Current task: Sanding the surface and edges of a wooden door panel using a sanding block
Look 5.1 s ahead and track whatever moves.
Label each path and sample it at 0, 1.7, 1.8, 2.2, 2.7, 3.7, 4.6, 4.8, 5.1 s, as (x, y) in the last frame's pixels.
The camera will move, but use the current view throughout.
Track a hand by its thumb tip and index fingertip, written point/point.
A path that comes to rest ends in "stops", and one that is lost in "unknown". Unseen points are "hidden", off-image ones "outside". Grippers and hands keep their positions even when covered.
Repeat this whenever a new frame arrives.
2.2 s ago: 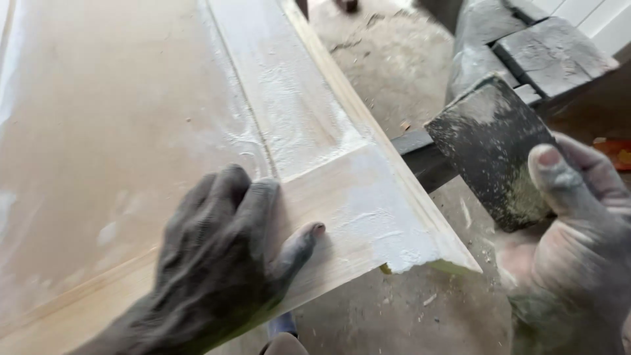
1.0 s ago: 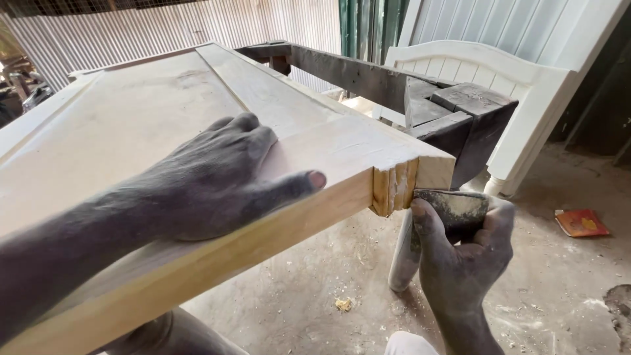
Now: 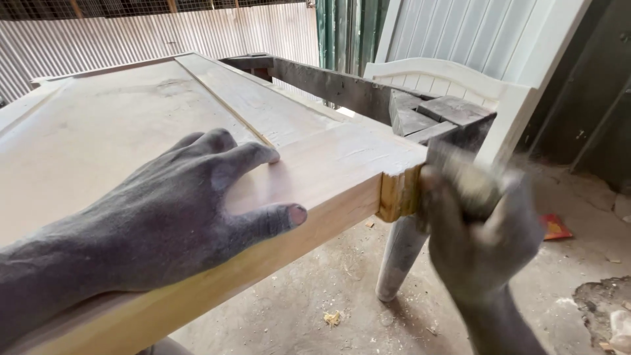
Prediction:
dark worn sanding block: (463, 183) (448, 217) (461, 182) (465, 217) (489, 181) (463, 215) (464, 206) (471, 170) (469, 198)
right hand: (430, 179)/(470, 201) (422, 201)/(452, 201) (431, 173)/(464, 176) (439, 209)/(468, 215) (454, 173)/(483, 183) (436, 203)/(464, 217) (431, 184)/(460, 198) (439, 166)/(467, 170) (445, 189)/(465, 193)

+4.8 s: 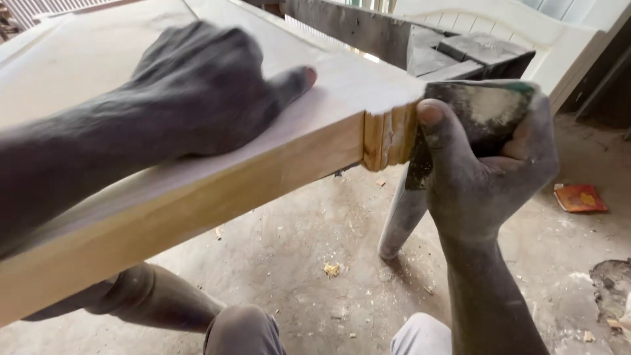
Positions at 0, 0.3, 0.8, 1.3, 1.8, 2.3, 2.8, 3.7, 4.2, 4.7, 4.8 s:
dark worn sanding block: (477, 120) (469, 158) (480, 120) (471, 165) (458, 167) (482, 122) (481, 116) (472, 158) (471, 156) (487, 107) (473, 154)
left hand: (314, 70)/(228, 116) (297, 67)/(229, 110) (294, 69)/(232, 110) (289, 68)/(234, 103) (292, 69)/(243, 99) (275, 82)/(227, 120) (279, 73)/(228, 111) (295, 71)/(234, 100) (296, 70)/(239, 98) (297, 72)/(242, 100) (295, 71)/(243, 102)
right hand: (435, 113)/(474, 121) (440, 143)/(468, 151) (438, 109)/(474, 123) (437, 142)/(455, 158) (423, 150)/(460, 163) (437, 101)/(485, 122) (426, 106)/(473, 127) (428, 135)/(466, 148) (433, 127)/(457, 142) (447, 88)/(479, 115) (438, 134)/(463, 150)

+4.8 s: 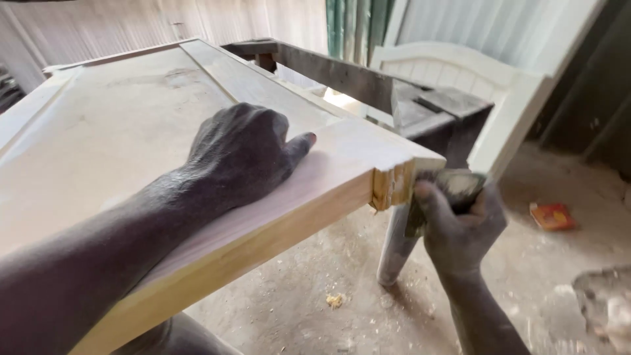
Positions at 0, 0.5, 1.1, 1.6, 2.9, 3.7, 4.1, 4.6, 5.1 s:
dark worn sanding block: (451, 192) (443, 196) (449, 154) (440, 154) (426, 295) (417, 267) (428, 212) (427, 193) (429, 182)
left hand: (310, 137)/(268, 162) (310, 135)/(270, 160) (308, 134)/(272, 151) (314, 131)/(275, 152) (321, 129)/(286, 140) (340, 145)/(283, 156) (354, 181)/(298, 156) (357, 174)/(303, 159) (356, 175)/(309, 151)
right hand: (423, 179)/(443, 189) (420, 174)/(437, 191) (492, 111)/(434, 145) (466, 108)/(430, 153) (444, 264)/(419, 291) (416, 284)/(424, 254) (411, 218)/(430, 222) (414, 195)/(426, 210) (412, 178)/(459, 183)

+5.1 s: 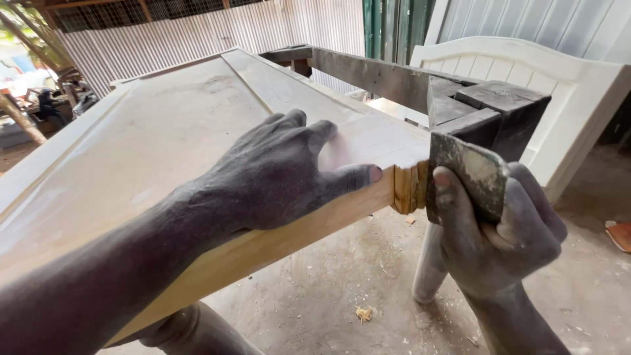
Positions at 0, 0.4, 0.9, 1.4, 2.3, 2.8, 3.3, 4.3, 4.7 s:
dark worn sanding block: (466, 180) (479, 143) (463, 209) (464, 211) (470, 174) (460, 203) (472, 157) (458, 223) (464, 219)
left hand: (377, 170)/(332, 145) (376, 174)/(335, 140) (376, 182)/(341, 135) (377, 181)/(341, 139) (375, 181)/(339, 136) (381, 177)/(340, 132) stops
right hand: (447, 177)/(504, 182) (458, 142)/(477, 164) (443, 204)/(490, 208) (439, 199)/(472, 234) (444, 176)/(479, 193) (443, 193)/(463, 207) (450, 162)/(476, 173) (441, 215)/(459, 243) (442, 215)/(461, 239)

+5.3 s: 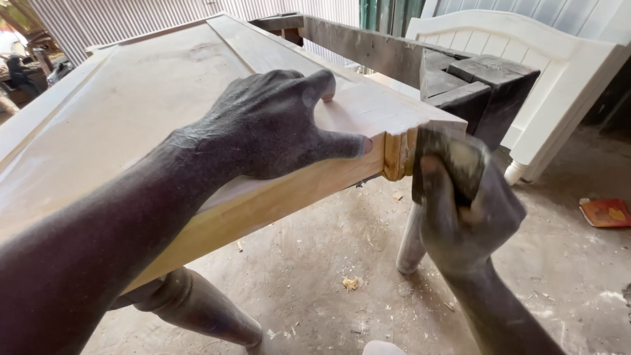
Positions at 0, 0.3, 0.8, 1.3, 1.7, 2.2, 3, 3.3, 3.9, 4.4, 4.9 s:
dark worn sanding block: (451, 165) (446, 182) (450, 185) (443, 166) (444, 166) (445, 187) (460, 141) (456, 136) (450, 139) (446, 141) (450, 157)
left hand: (372, 149)/(327, 103) (371, 147)/(325, 104) (370, 149)/(325, 107) (368, 149)/(328, 104) (370, 149)/(327, 107) (370, 147)/(330, 102) (370, 146)/(326, 105) (372, 148)/(326, 108) (373, 150)/(326, 117) stops
right hand: (434, 162)/(448, 154) (429, 179)/(441, 173) (419, 177)/(460, 183) (419, 159)/(459, 169) (419, 147)/(458, 160) (412, 178)/(455, 183) (423, 131)/(473, 127) (419, 124)/(494, 125) unknown

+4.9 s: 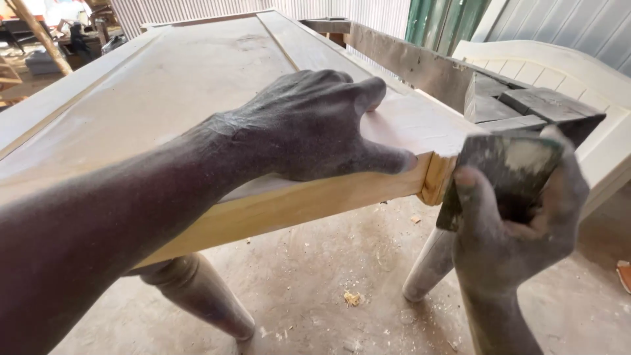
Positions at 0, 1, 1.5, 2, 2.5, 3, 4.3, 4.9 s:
dark worn sanding block: (503, 179) (521, 155) (486, 197) (483, 196) (493, 189) (528, 138) (470, 72) (375, 7)
left hand: (416, 158)/(367, 113) (418, 158)/(374, 102) (419, 158)/(368, 104) (419, 161)/(367, 114) (417, 163)/(373, 107) (422, 155)/(385, 67) (394, 58)/(367, 82) (402, 27)/outside
right hand: (462, 171)/(547, 141) (485, 141)/(525, 154) (462, 180)/(497, 181) (458, 179)/(507, 163) (475, 167)/(517, 156) (491, 125)/(531, 148) (474, 58)/(478, 51) (377, 67)/(370, 45)

